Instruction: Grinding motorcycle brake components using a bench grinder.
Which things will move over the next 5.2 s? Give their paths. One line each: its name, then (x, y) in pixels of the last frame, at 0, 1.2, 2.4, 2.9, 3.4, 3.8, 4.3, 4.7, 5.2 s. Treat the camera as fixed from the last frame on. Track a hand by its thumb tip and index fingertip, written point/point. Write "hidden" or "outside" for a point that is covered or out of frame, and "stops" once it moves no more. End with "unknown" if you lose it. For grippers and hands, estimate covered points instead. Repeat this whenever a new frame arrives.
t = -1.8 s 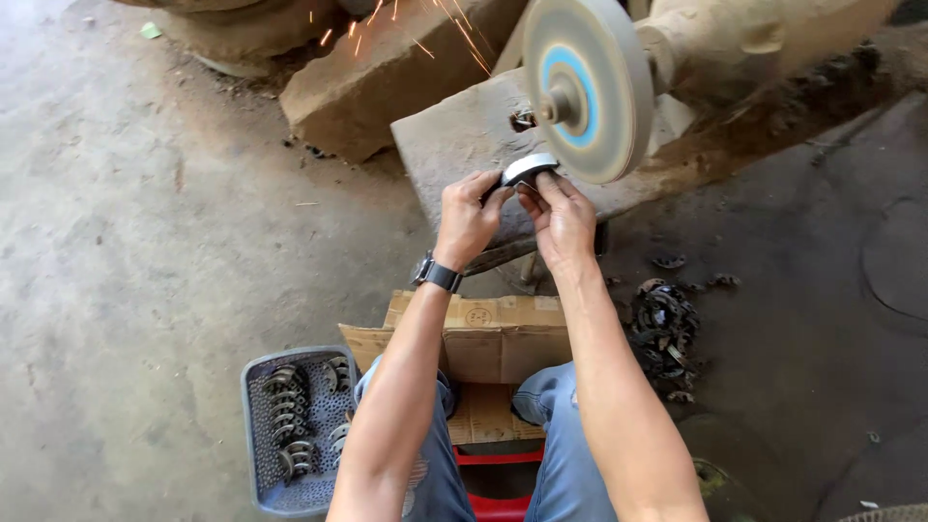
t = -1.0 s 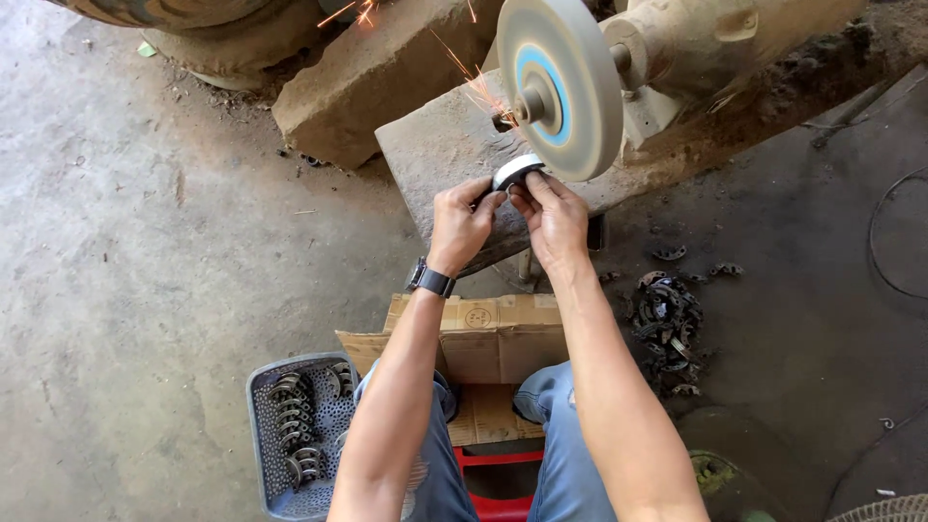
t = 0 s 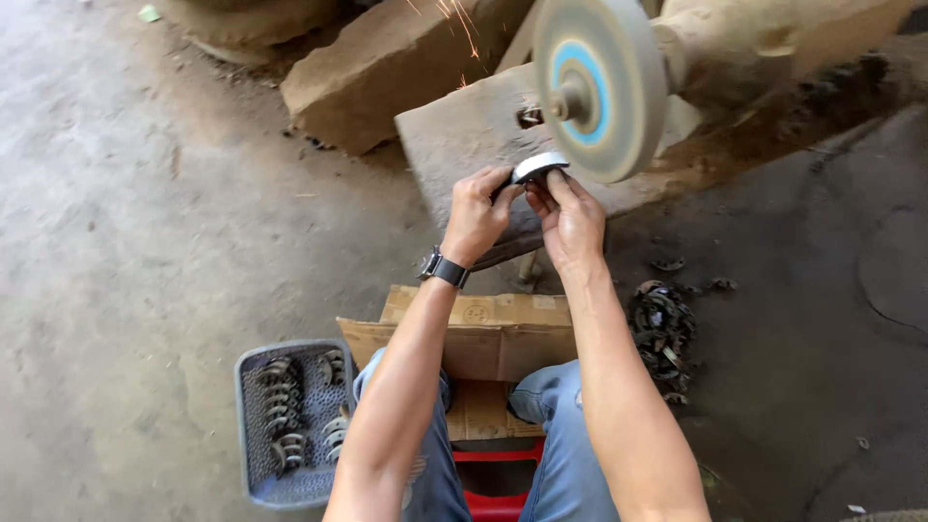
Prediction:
curved brake shoe with shiny face: (538, 165) (589, 189) (591, 180) (600, 180) (571, 177) (582, 178) (574, 169) (566, 154) (588, 154)
left hand: (518, 188)/(514, 172) (591, 193)/(590, 185) (592, 193)/(587, 194) (596, 195)/(596, 193) (572, 190)/(568, 191) (583, 191)/(582, 192) (571, 189)/(569, 190) (546, 169)/(543, 162) (571, 151)/(570, 160)
right hand: (559, 176)/(550, 169) (633, 176)/(623, 164) (631, 172)/(622, 161) (633, 165)/(624, 156) (606, 169)/(596, 161) (616, 165)/(608, 159) (599, 158)/(592, 158) (582, 162)/(573, 158) (603, 159)/(595, 158)

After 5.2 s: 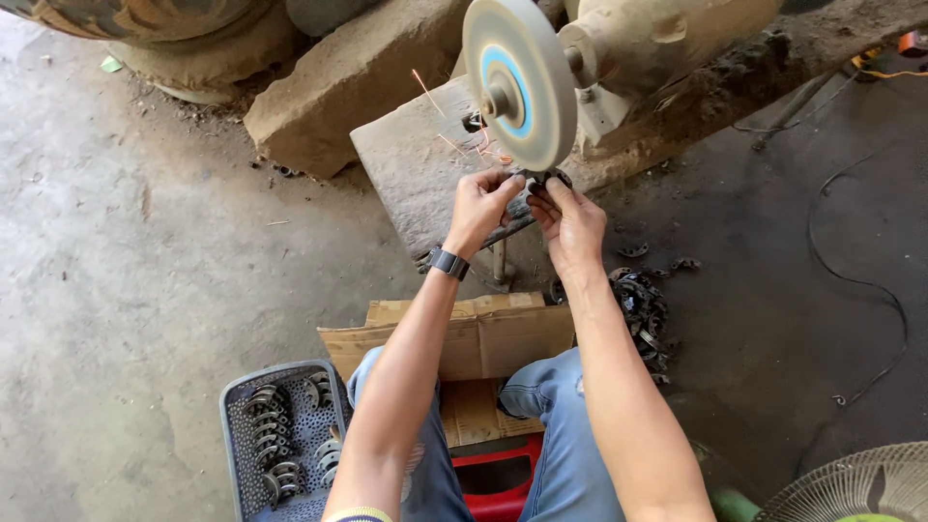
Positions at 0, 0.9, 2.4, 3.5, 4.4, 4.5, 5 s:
curved brake shoe with shiny face: (538, 178) (513, 182) (397, 288) (468, 248) (490, 210) (484, 212) (466, 216)
left hand: (520, 177)/(521, 186) (494, 201)/(488, 189) (403, 329)/(400, 298) (451, 283)/(451, 273) (476, 233)/(475, 221) (472, 231)/(468, 218) (445, 239)/(444, 226)
right hand: (553, 182)/(546, 181) (530, 186)/(523, 177) (404, 268)/(394, 271) (490, 246)/(478, 238) (507, 213)/(502, 206) (505, 215)/(501, 208) (480, 223)/(476, 212)

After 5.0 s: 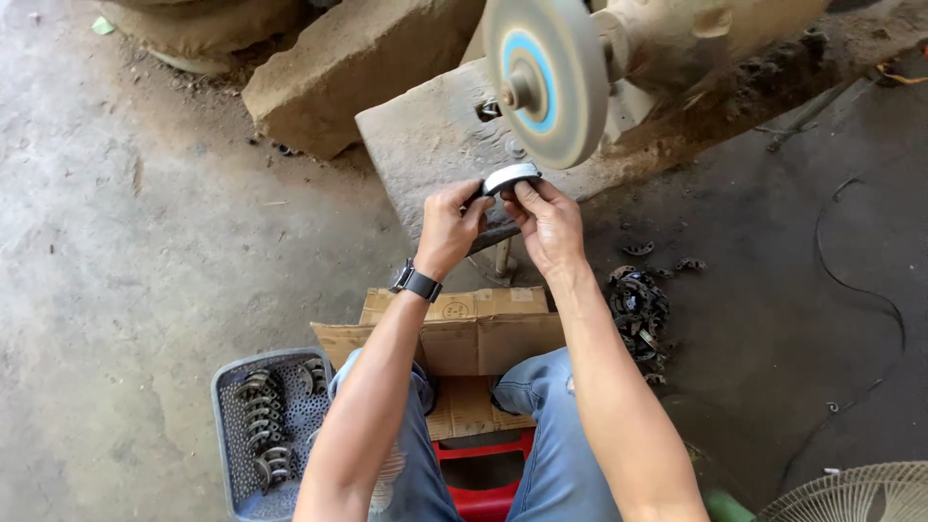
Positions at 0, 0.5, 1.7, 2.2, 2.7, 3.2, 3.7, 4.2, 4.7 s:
curved brake shoe with shiny face: (510, 177) (524, 173) (260, 382) (353, 407) hidden hidden hidden hidden hidden
left hand: (489, 198)/(489, 185) (512, 196)/(512, 183) (273, 406)/(268, 390) (359, 407)/(354, 407) (316, 343)/(316, 333) (598, 401)/(620, 379) (639, 344)/(654, 320) (603, 322)/(609, 298) (605, 325)/(612, 303)
right hand: (523, 185)/(518, 175) (543, 179)/(538, 172) (317, 313)/(310, 303) (296, 360)/(297, 341) (355, 343)/(337, 336) (740, 317)/(741, 307) (604, 369)/(611, 368) (605, 349)/(622, 368) (590, 355)/(612, 365)

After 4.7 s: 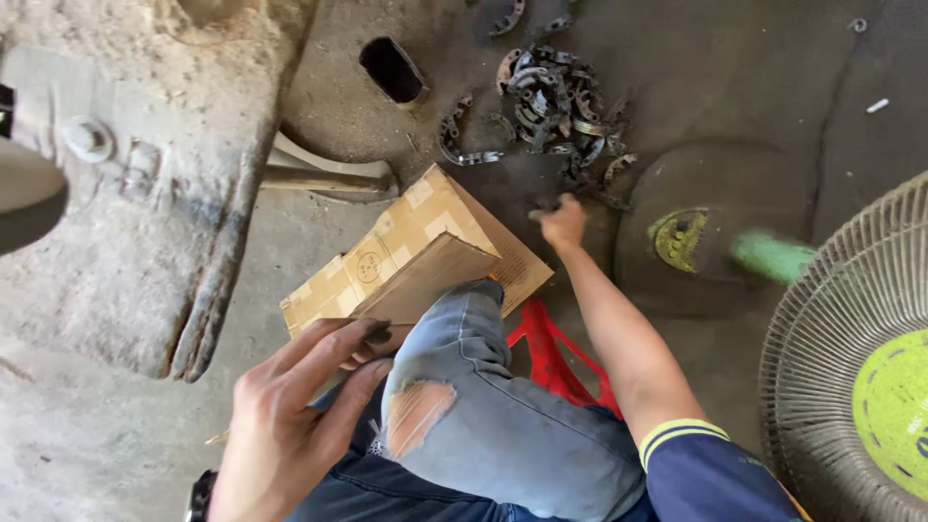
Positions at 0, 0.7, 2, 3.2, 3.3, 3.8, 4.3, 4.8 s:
dark curved brake shoe: (480, 157) (488, 175) (488, 141) (403, 115) (318, 133) (193, 137) (180, 141) (169, 145)
left hand: (378, 367)/(368, 329) (355, 389)/(343, 348) (376, 384)/(358, 343) (297, 373)/(266, 328) (285, 306)/(215, 261) (176, 197)/(164, 187) (152, 173)/(140, 171) (146, 172)/(133, 164)
right hand: (537, 207)/(568, 197) (492, 187)/(504, 179) (505, 147)/(508, 130) (433, 111)/(413, 86) (349, 117)/(319, 98) (237, 104)/(226, 98) (223, 90)/(211, 89) (205, 94)/(191, 95)

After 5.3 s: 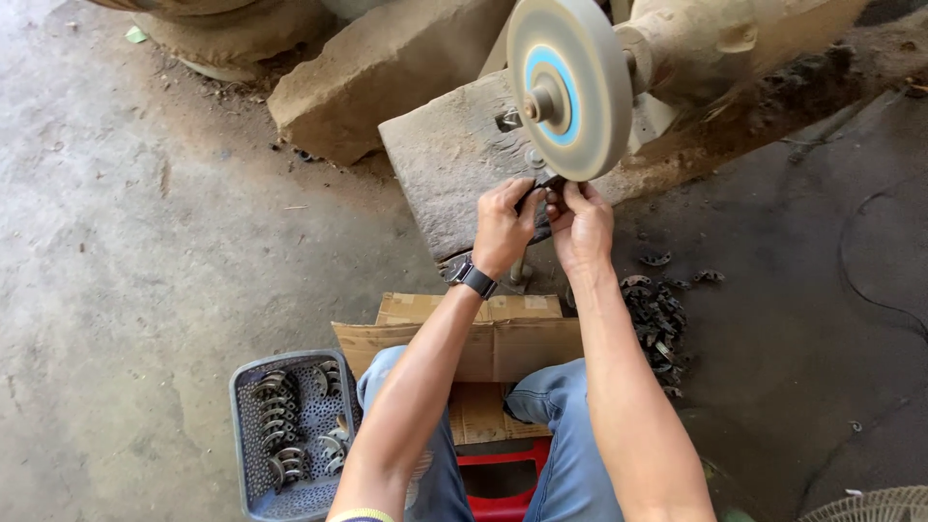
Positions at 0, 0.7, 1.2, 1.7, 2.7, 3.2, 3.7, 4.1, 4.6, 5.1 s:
dark curved brake shoe: (548, 183) (554, 180) (534, 183) (538, 180) (525, 178) (541, 178) (538, 174) (537, 180) (535, 179) (529, 180)
left hand: (540, 191)/(536, 181) (549, 195)/(543, 185) (526, 204)/(518, 204) (530, 206)/(521, 203) (504, 198)/(503, 187) (527, 199)/(522, 189) (517, 198)/(514, 190) (525, 207)/(516, 209) (522, 205)/(520, 199) (510, 205)/(506, 200)
right hand: (571, 179)/(563, 171) (579, 173)/(572, 165) (555, 178)/(551, 170) (556, 179)/(549, 168) (538, 183)/(530, 174) (557, 181)/(550, 171) (551, 181)/(541, 174) (556, 180)/(548, 174) (552, 179)/(544, 171) (546, 181)/(536, 175)

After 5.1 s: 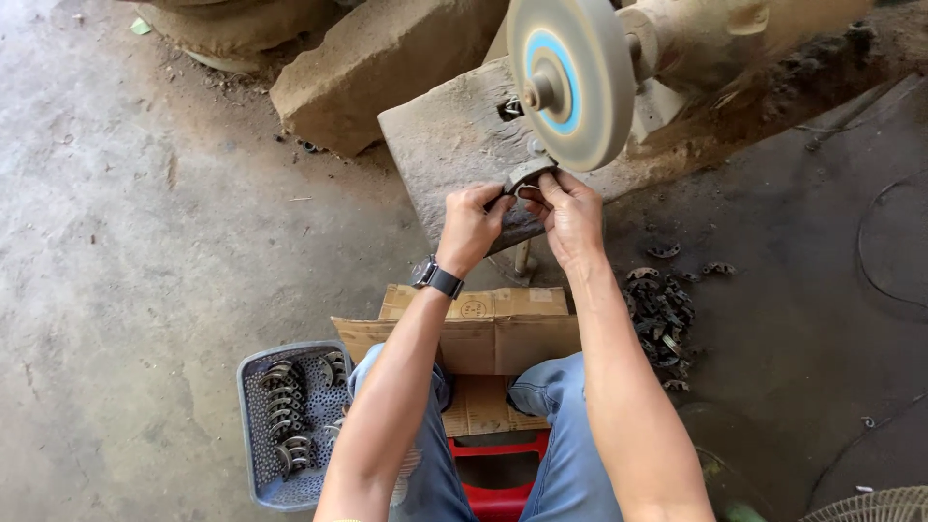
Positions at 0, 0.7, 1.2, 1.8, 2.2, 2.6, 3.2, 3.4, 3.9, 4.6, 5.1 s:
dark curved brake shoe: (528, 171) (527, 166) (538, 175) (543, 171) (550, 170) (545, 171) (568, 179) (570, 177) (573, 171) (567, 181) (562, 173)
left hand: (509, 197)/(505, 192) (514, 188)/(509, 178) (525, 182)/(522, 171) (520, 187)/(516, 174) (540, 179)/(535, 167) (529, 179)/(524, 167) (558, 181)/(551, 179) (564, 184)/(556, 182) (565, 183)/(558, 176) (564, 182)/(562, 180) (543, 184)/(539, 173)
right hand: (545, 173)/(535, 166) (546, 166)/(538, 159) (563, 169)/(550, 162) (559, 174)/(550, 168) (572, 171)/(562, 164) (565, 169)/(553, 163) (597, 165)/(590, 158) (602, 166)/(593, 156) (605, 166)/(594, 158) (602, 168)/(595, 159) (581, 175)/(572, 171)

